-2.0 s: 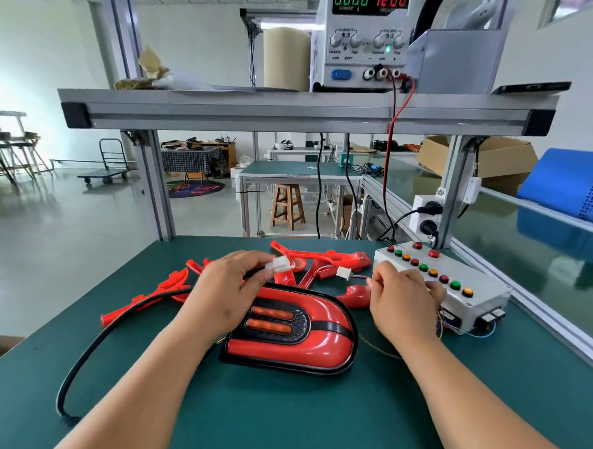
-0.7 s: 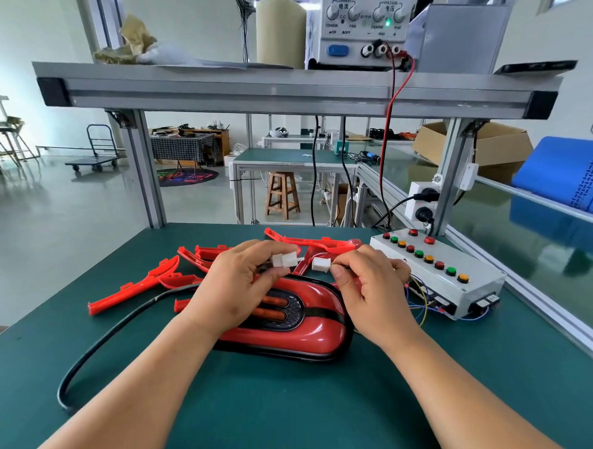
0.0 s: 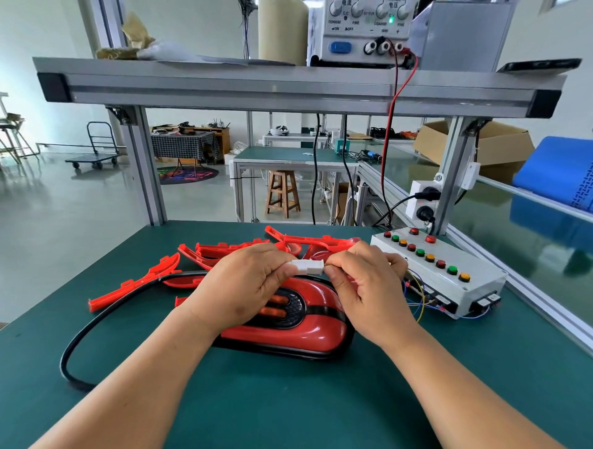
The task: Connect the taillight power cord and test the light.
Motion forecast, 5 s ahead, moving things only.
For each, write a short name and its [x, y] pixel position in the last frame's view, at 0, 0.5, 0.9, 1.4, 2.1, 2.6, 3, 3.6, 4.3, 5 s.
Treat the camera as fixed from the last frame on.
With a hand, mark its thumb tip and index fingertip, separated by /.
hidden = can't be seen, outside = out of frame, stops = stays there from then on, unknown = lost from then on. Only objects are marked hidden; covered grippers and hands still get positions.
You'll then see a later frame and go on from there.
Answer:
red and black taillight with cord: [284, 317] [283, 317] [284, 317] [283, 318] [284, 318] [285, 313] [284, 315] [289, 301] stops
white test connector with colored wires: [316, 267] [312, 272] [314, 270] [313, 271] [309, 276] [288, 251] [325, 272] [337, 263] stops
left hand: [299, 260]/[299, 265] [299, 264]/[294, 276] [293, 279]/[288, 272] [292, 277]/[291, 272] [299, 282]/[299, 281] [223, 247]/[230, 236] [239, 261]/[252, 262] [236, 259]/[247, 263] [238, 256]/[252, 259] [238, 257]/[251, 258]
right hand: [327, 264]/[326, 271] [324, 265]/[321, 274] [331, 262]/[330, 276] [330, 264]/[330, 279] [323, 266]/[324, 286] [360, 257]/[353, 270] [357, 266]/[369, 262] [345, 271]/[380, 236] [341, 266]/[377, 240] [338, 268]/[368, 243]

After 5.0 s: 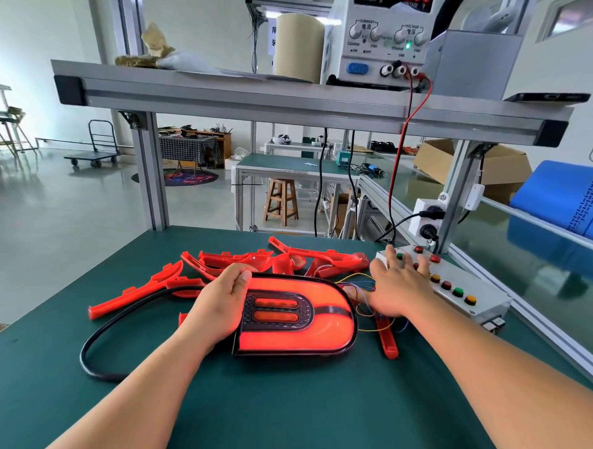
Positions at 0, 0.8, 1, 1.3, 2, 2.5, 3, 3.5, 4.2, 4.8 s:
right hand: [344, 285]/[373, 260] [350, 285]/[382, 267] [366, 290]/[399, 271] [368, 294]/[398, 269] [368, 294]/[394, 267] [370, 296]/[398, 270] [372, 299]/[396, 270] [357, 283]/[392, 264] [348, 289]/[394, 262] [349, 289]/[393, 262]

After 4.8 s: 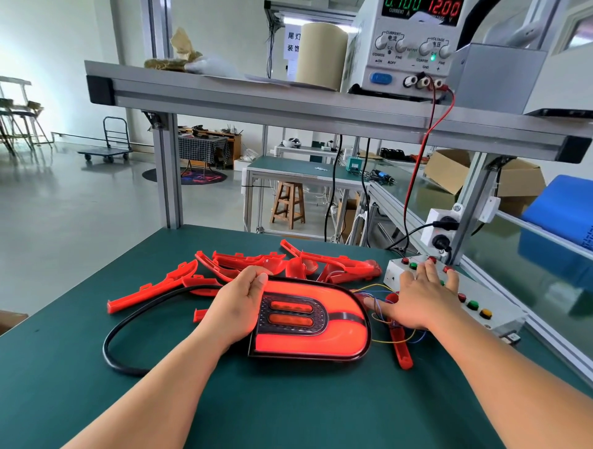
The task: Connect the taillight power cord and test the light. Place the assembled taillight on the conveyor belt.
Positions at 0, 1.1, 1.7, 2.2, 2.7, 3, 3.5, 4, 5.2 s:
red and black taillight with cord: [309, 318] [309, 320] [309, 320] [309, 320] [310, 320] [317, 334] [316, 337] stops
white test connector with colored wires: [361, 289] [361, 289] [361, 289] [361, 289] [361, 289] [346, 289] [323, 286] [330, 277] [346, 280]
left hand: [261, 271]/[270, 272] [265, 272]/[276, 277] [263, 273]/[276, 274] [263, 272]/[275, 274] [265, 271]/[275, 275] [274, 279]/[283, 287] [289, 266]/[295, 270] [329, 282]/[325, 284] [338, 282]/[329, 287]
right hand: [362, 297]/[406, 271] [360, 298]/[395, 259] [360, 297]/[394, 261] [360, 298]/[395, 259] [358, 302]/[383, 282] [361, 287]/[357, 285] [369, 279]/[364, 283] [403, 270]/[386, 252] [352, 279]/[347, 284]

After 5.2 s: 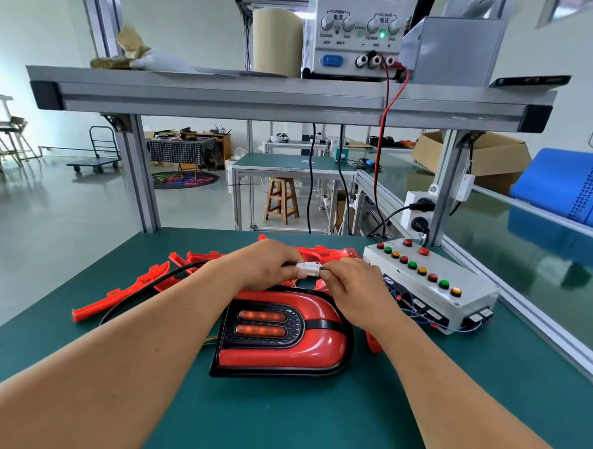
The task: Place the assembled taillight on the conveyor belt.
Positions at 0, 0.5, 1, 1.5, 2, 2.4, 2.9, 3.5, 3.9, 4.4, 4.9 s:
red and black taillight with cord: [282, 331] [282, 331] [282, 330] [280, 332] [279, 318] [284, 266] [251, 264] [244, 252] [228, 248] [254, 260] [281, 273]
white test connector with colored wires: [314, 269] [327, 269] [320, 274] [371, 293] stops
left hand: [307, 272]/[295, 277] [287, 269]/[276, 281] [290, 259]/[284, 256] [153, 303]/[156, 302] [126, 245]/[132, 233] [192, 228]/[214, 226] [242, 258]/[234, 239] [222, 251]/[231, 235] [211, 246]/[228, 239] [231, 253]/[258, 252] [265, 269]/[292, 269]
right hand: [320, 268]/[318, 274] [341, 266]/[338, 279] [303, 278]/[322, 307] [292, 292]/[294, 292] [292, 287]/[299, 281] [313, 250]/[308, 259] [284, 259]/[272, 264] [310, 277]/[321, 258] [334, 229]/[311, 266] [316, 283]/[313, 263] [289, 285]/[271, 269]

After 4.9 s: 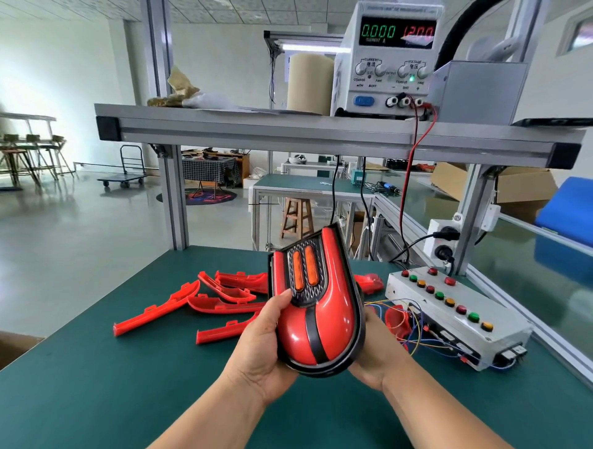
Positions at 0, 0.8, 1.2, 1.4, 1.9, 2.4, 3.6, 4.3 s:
red and black taillight with cord: [314, 300] [300, 305] [350, 284] [428, 289] outside outside outside hidden
left hand: [301, 296]/[323, 296] [287, 286]/[283, 276] [312, 274]/[333, 270] [383, 265]/[394, 262] outside outside outside unknown
right hand: [325, 313]/[303, 295] [341, 286]/[307, 297] [387, 263]/[369, 287] [466, 288]/[449, 291] outside outside outside unknown

